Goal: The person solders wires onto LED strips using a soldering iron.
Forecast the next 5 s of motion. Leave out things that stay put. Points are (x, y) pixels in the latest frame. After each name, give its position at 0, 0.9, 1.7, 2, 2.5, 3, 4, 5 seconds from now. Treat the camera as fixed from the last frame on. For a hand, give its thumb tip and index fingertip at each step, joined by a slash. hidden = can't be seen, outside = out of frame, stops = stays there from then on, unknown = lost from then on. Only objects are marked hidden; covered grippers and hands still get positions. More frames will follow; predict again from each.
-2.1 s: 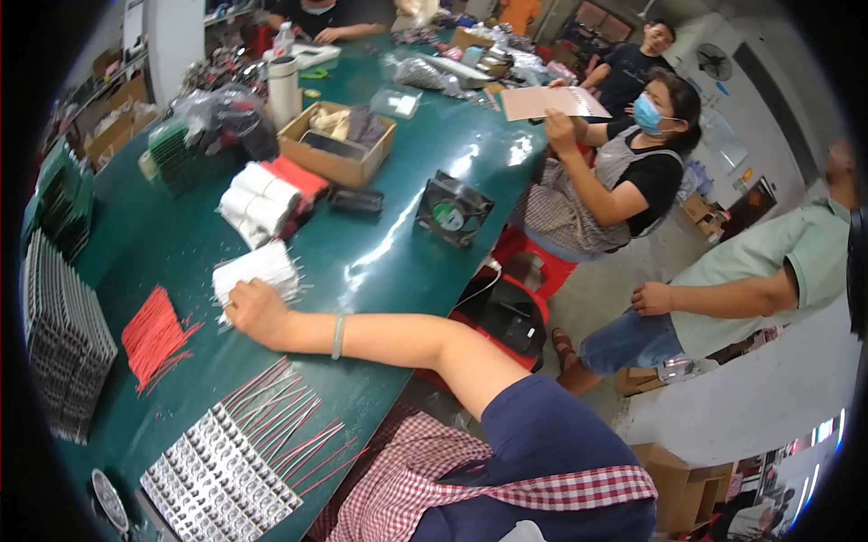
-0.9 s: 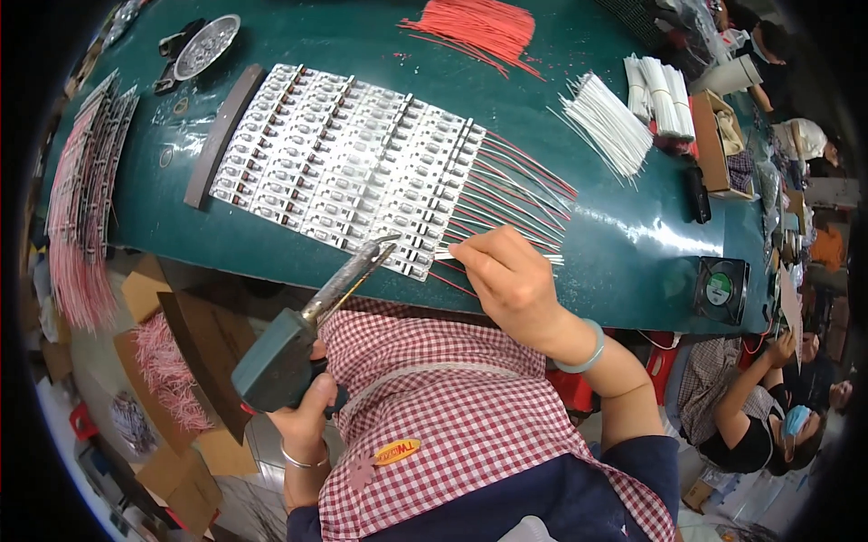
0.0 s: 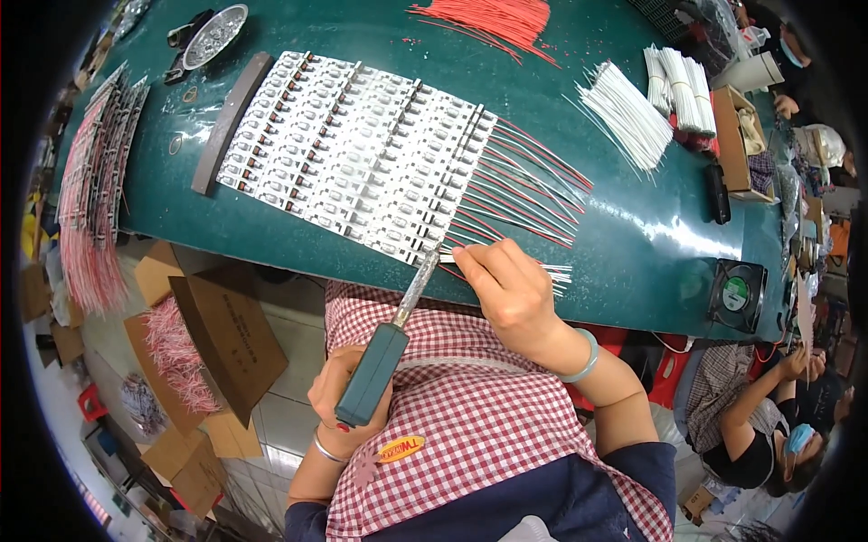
dark green soldering gun: (382, 355) (380, 354) (338, 355) (350, 360) (369, 358) (358, 366) (364, 367) (318, 362)
small bunch of white wires: (513, 268) (512, 267) (511, 265) (508, 273) (506, 274) (505, 278) (502, 286) (445, 254)
left hand: (384, 370)/(372, 357) (384, 372)/(372, 357) (369, 381)/(356, 360) (371, 382)/(359, 365) (381, 379)/(369, 366) (373, 388)/(361, 374) (375, 387)/(364, 374) (341, 375)/(325, 360)

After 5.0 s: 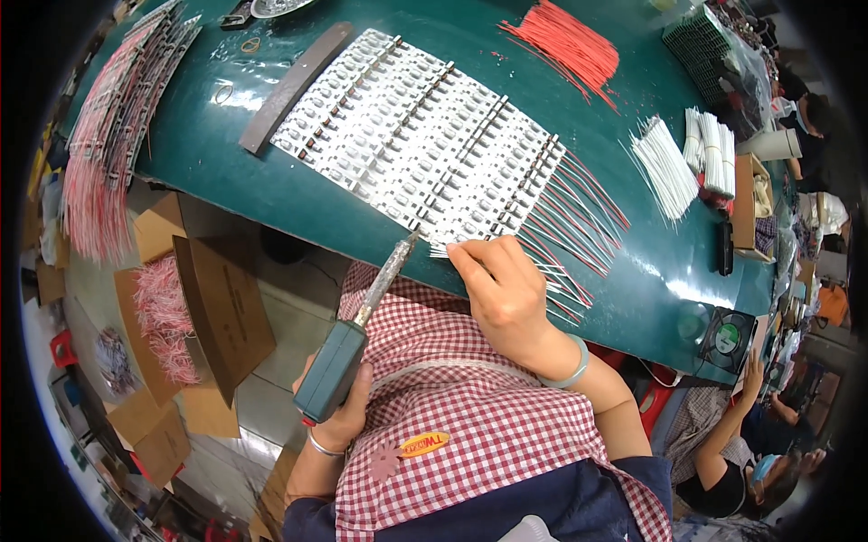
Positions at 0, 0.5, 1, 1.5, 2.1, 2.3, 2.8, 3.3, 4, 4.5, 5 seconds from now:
dark green soldering gun: (342, 351) (358, 348) (348, 356) (359, 347) (367, 342) (356, 350) (365, 340) (373, 333) (367, 330) (377, 322) (366, 330)
small bunch of white wires: (502, 264) (495, 264) (497, 264) (498, 259) (500, 258) (501, 257) (505, 252) (506, 252) (514, 242) stops
left hand: (364, 368)/(350, 350) (371, 368)/(360, 353) (366, 371)/(356, 357) (372, 366)/(361, 348) (379, 358)/(369, 345) (375, 364)/(364, 349) (377, 359)/(369, 342) (383, 350)/(374, 337) (380, 351)/(371, 331) (387, 341)/(378, 326) (381, 347)/(372, 330)
right hand: (466, 275)/(458, 247) (469, 270)/(450, 249) (460, 276)/(453, 249) (467, 266)/(459, 239) (467, 265)/(458, 237) (466, 265)/(458, 238) (471, 256)/(466, 229) (476, 254)/(465, 227) (483, 245)/(475, 217) stops

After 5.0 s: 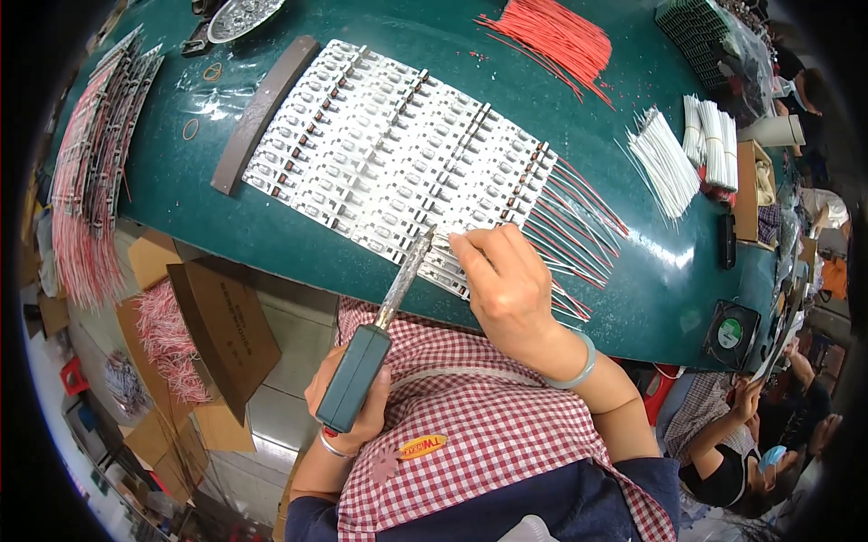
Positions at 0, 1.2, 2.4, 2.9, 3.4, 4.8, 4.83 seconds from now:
dark green soldering gun: (364, 355) (363, 348) (385, 329) (371, 335) (381, 322) (307, 282) (310, 280)
small bunch of white wires: (505, 257) (509, 247) (516, 233) (517, 232) (523, 220) hidden hidden
left hand: (380, 370)/(370, 355) (382, 364)/(372, 349) (393, 347)/(384, 334) (388, 351)/(377, 331) (397, 343)/(385, 325) (378, 284)/(350, 267) (378, 280)/(350, 263)
right hand: (474, 264)/(460, 236) (475, 257)/(466, 229) (487, 242)/(470, 212) (480, 244)/(473, 212) (490, 234)/(482, 201) (615, 157)/(618, 157) (616, 157)/(619, 157)

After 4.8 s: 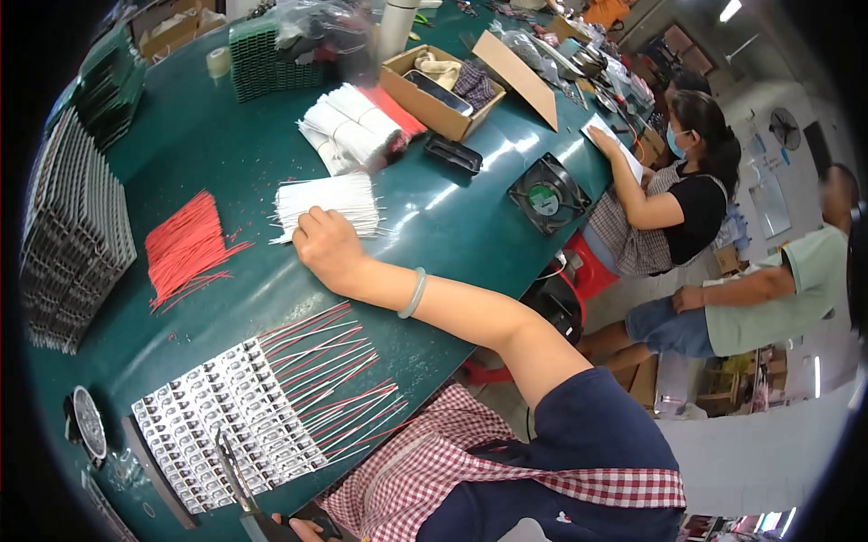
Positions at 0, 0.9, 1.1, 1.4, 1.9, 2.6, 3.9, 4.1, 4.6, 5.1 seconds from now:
dark green soldering gun: (260, 527) (256, 526) (256, 527) (250, 524) (276, 515) (302, 504) (306, 502) (304, 499) (297, 495) (304, 507)
small bunch of white wires: (323, 234) (280, 242) (297, 246) (295, 249) (278, 357) (277, 379) (273, 373) stops
left hand: (284, 494)/(268, 498) (274, 514)/(270, 514) (277, 518)/(274, 518) (272, 518)/(274, 516) (307, 511)/(278, 503) (322, 505)/(309, 503) (329, 505)/(313, 503) (327, 503)/(311, 501) (319, 499)/(305, 498) (324, 505)/(310, 504)
right hand: (306, 247)/(307, 242) (279, 275)/(273, 269) (283, 280)/(278, 275) (278, 285)/(274, 280) (269, 385)/(247, 387) (281, 414)/(254, 407) (277, 402)/(246, 398) stops

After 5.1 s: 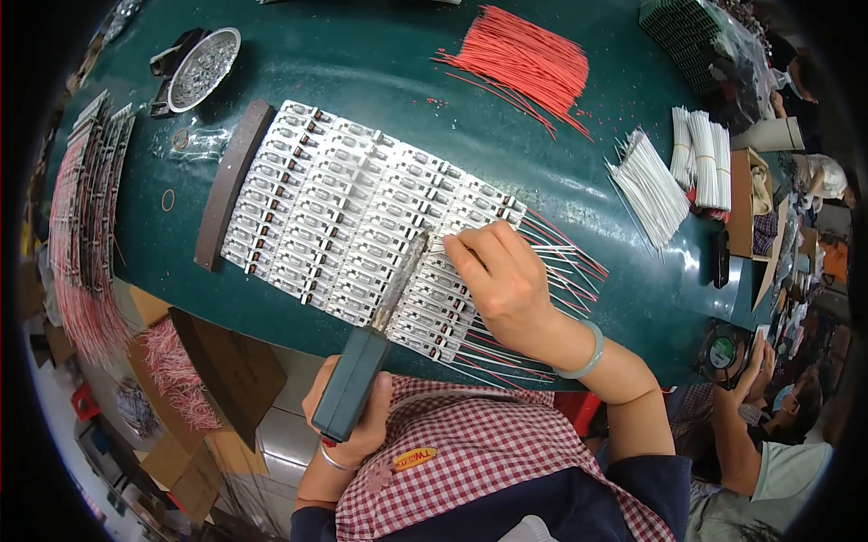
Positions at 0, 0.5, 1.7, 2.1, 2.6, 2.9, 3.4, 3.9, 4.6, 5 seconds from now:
dark green soldering gun: (359, 362) (369, 345) (377, 337) (355, 351) (371, 329) (381, 323) (370, 334) (380, 316) (370, 324) (373, 314)
small bunch of white wires: (513, 245) (518, 233) (517, 234) (520, 234) (522, 223) (523, 224) (524, 226) (528, 214) stops
left hand: (381, 379)/(369, 365) (387, 369)/(372, 353) (392, 360)/(380, 350) (381, 371)/(363, 351) (392, 352)/(378, 334) (396, 346)/(382, 332) (391, 355)/(376, 339) (396, 340)/(382, 322) (392, 346)/(379, 331) (394, 337)/(380, 319)
right hand: (465, 272)/(455, 239) (474, 258)/(461, 224) (468, 262)/(460, 227) (470, 260)/(461, 228) (476, 248)/(466, 214) (474, 248)/(467, 213) (474, 246)/(467, 212) (479, 234)/(472, 201) (477, 238)/(470, 202) (483, 229)/(476, 192)

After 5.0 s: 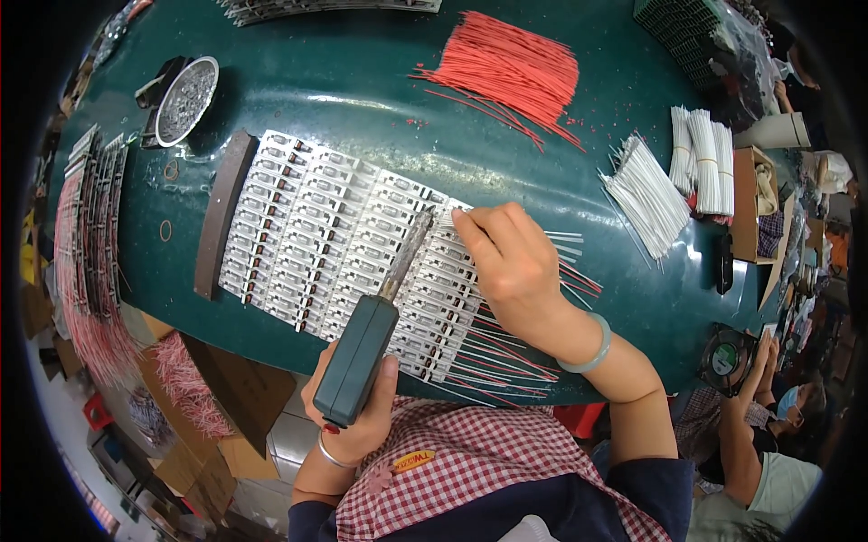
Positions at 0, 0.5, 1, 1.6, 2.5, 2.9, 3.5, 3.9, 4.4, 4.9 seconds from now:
dark green soldering gun: (366, 337) (379, 323) (375, 325) (381, 318) (311, 330) (290, 323) (280, 314) (277, 319) (287, 326) (355, 308)
small bunch of white wires: (521, 228) (520, 229) (521, 229) (521, 228) (629, 221) hidden hidden hidden hidden hidden
small bunch of red wires: hidden hidden hidden hidden hidden (517, 79) (522, 68) (540, 88) (558, 146) (520, 224)
left hand: (387, 359)/(373, 343) (397, 349)/(384, 333) (393, 348)/(381, 339) (399, 344)/(386, 334) (343, 353)/(318, 329) (325, 348)/(300, 325) (309, 338)/(278, 315) (312, 342)/(285, 317) (322, 352)/(288, 323) (379, 341)/(360, 318)
right hand: (473, 249)/(464, 213) (471, 244)/(465, 210) (471, 244)/(464, 211) (471, 242)/(464, 210) (604, 212)/(603, 200) (501, 99)/(493, 76) (500, 80)/(486, 69) (497, 123)/(487, 112) (514, 171)/(501, 155) (487, 235)/(472, 203)

